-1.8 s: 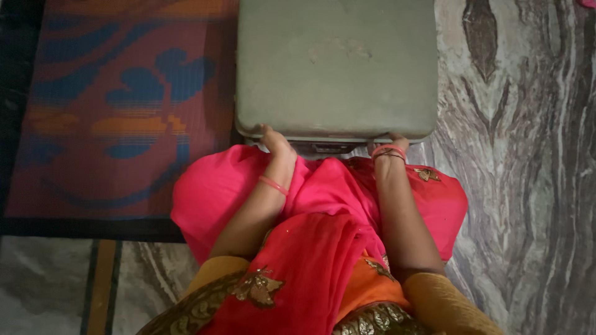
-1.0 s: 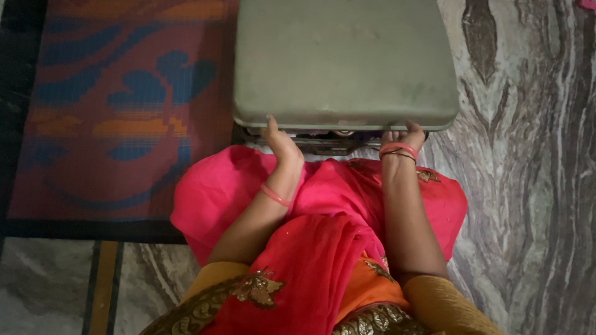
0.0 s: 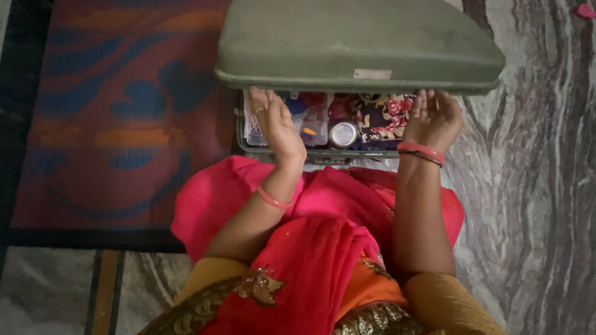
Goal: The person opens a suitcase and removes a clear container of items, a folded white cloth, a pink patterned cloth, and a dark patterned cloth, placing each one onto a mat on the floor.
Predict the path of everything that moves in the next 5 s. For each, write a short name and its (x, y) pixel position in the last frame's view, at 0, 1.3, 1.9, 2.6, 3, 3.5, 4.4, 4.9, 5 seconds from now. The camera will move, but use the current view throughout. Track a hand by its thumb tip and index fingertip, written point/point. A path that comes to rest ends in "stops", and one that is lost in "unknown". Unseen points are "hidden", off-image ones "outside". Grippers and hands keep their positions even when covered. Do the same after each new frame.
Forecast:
green hard-shell suitcase: (343, 71) (348, 51) (339, 46) (329, 46) (330, 48) (333, 49) (336, 52) (341, 53) (342, 53)
left hand: (269, 99)/(254, 86) (292, 12)/outside outside outside outside unknown
right hand: (453, 98)/(442, 93) (497, 13)/outside outside outside outside outside outside outside outside

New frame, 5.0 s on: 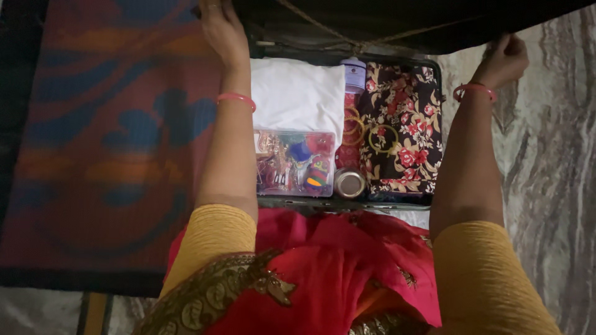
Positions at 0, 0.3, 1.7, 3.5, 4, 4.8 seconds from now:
green hard-shell suitcase: (342, 100) (349, 102) (349, 106) (365, 118) (350, 128) (337, 156)
left hand: outside outside/(224, 2) (235, 8)/outside (254, 8)/(253, 7) (246, 59)/(238, 48) (236, 149)/(233, 138)
right hand: (508, 32)/(504, 37) (511, 37)/(504, 38) (498, 25)/(521, 11) unknown

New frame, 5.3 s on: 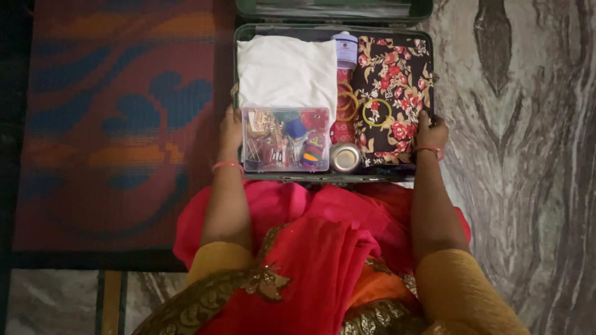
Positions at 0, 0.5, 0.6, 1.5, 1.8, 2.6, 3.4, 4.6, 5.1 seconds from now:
green hard-shell suitcase: (333, 87) (333, 95) (336, 104) stops
clear plastic jewelry box: (286, 140) (286, 140) (286, 140) (293, 140) (295, 143) (304, 136) (303, 130) (393, 73) (403, 61)
left hand: (238, 110)/(233, 103) (238, 123)/(233, 115) (234, 125)/(228, 116) (254, 155)/(247, 151) (255, 154)/(248, 151) (266, 151)/(258, 137) (269, 150)/(268, 142) (356, 92)/(352, 75) (369, 83)/(358, 66)
right hand: (422, 112)/(433, 115) (425, 117)/(439, 119) (411, 122)/(421, 118) (321, 151)/(332, 152) (323, 152)/(337, 147) (338, 146)/(346, 143) (334, 140)/(341, 121) (427, 107)/(445, 70) (432, 87)/(448, 68)

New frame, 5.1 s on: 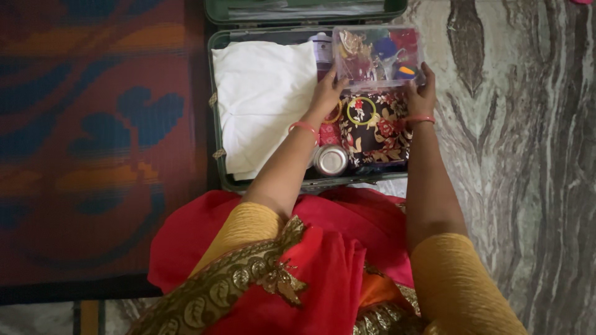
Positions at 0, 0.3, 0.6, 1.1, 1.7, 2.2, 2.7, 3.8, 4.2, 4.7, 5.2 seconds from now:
clear plastic jewelry box: (377, 58) (373, 64) (369, 78) stops
small round steel container: (331, 160) (331, 160) (331, 160) (328, 160) (378, 139) (389, 130) stops
left hand: (346, 80)/(335, 64) (341, 87)/(331, 74) (322, 113)/(320, 100) (321, 159)/(317, 155) (363, 152)/(363, 138) (344, 152)/(348, 137) (291, 158)/(289, 154) (252, 164)/(243, 165) (242, 165)/(244, 168) (241, 164)/(236, 164) (247, 164)/(247, 168)
right hand: (408, 83)/(423, 64) (403, 90)/(416, 77) (376, 114)/(381, 108) (316, 176)/(330, 147) (363, 143)/(387, 123) (363, 136)/(383, 123) (320, 151)/(329, 148) (279, 181)/(273, 158) (273, 178)/(273, 174) (273, 178)/(274, 164) (272, 183)/(272, 163)

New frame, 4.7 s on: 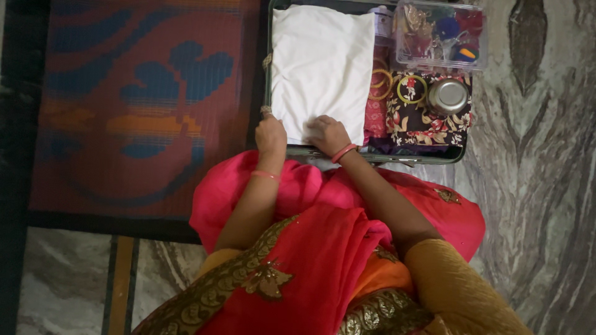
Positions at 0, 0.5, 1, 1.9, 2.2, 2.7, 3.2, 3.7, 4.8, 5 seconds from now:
folded white cloth: (321, 75) (321, 75) (327, 76) (331, 74) (330, 73) (332, 72) (333, 72) (332, 68) (333, 82) (332, 84)
left hand: (276, 121)/(271, 121) (281, 123)/(280, 127) (283, 111)/(286, 117) (305, 120)/(302, 117) (307, 120)/(300, 115) (305, 113)/(308, 114) (308, 115)/(307, 113) (305, 114)/(304, 113) (314, 146)/(315, 142) (298, 127)/(303, 123)
right hand: (307, 140)/(310, 126) (304, 145)/(308, 125) (296, 144)/(308, 120) (308, 135)/(310, 127) (309, 135)/(311, 126) (312, 141)/(305, 140) (319, 136)/(320, 133) (370, 111)/(359, 101) (349, 104)/(332, 97) (349, 104)/(334, 97)

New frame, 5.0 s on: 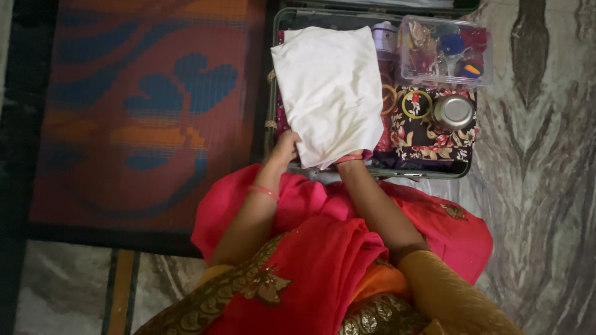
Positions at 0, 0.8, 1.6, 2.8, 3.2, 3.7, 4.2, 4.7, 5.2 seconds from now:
folded white cloth: (330, 93) (328, 96) (332, 92) (325, 88) (328, 88) (329, 86) (324, 88) (328, 99) (314, 115)
left hand: (298, 136)/(303, 133) (299, 98)/(314, 100) (321, 141)/(321, 135) (273, 123)/(281, 121) (309, 129)/(307, 140) (326, 130)/(329, 136) (307, 129)/(317, 141) (302, 127)/(296, 122) (267, 105)/(276, 101)
right hand: (348, 112)/(332, 106) (345, 122)/(337, 112) (367, 123)/(382, 106) (345, 38)/(360, 31) (339, 51)/(358, 31) (339, 48)/(352, 28) (338, 50)/(349, 31) (363, 58)/(365, 56) (369, 95)/(352, 93)

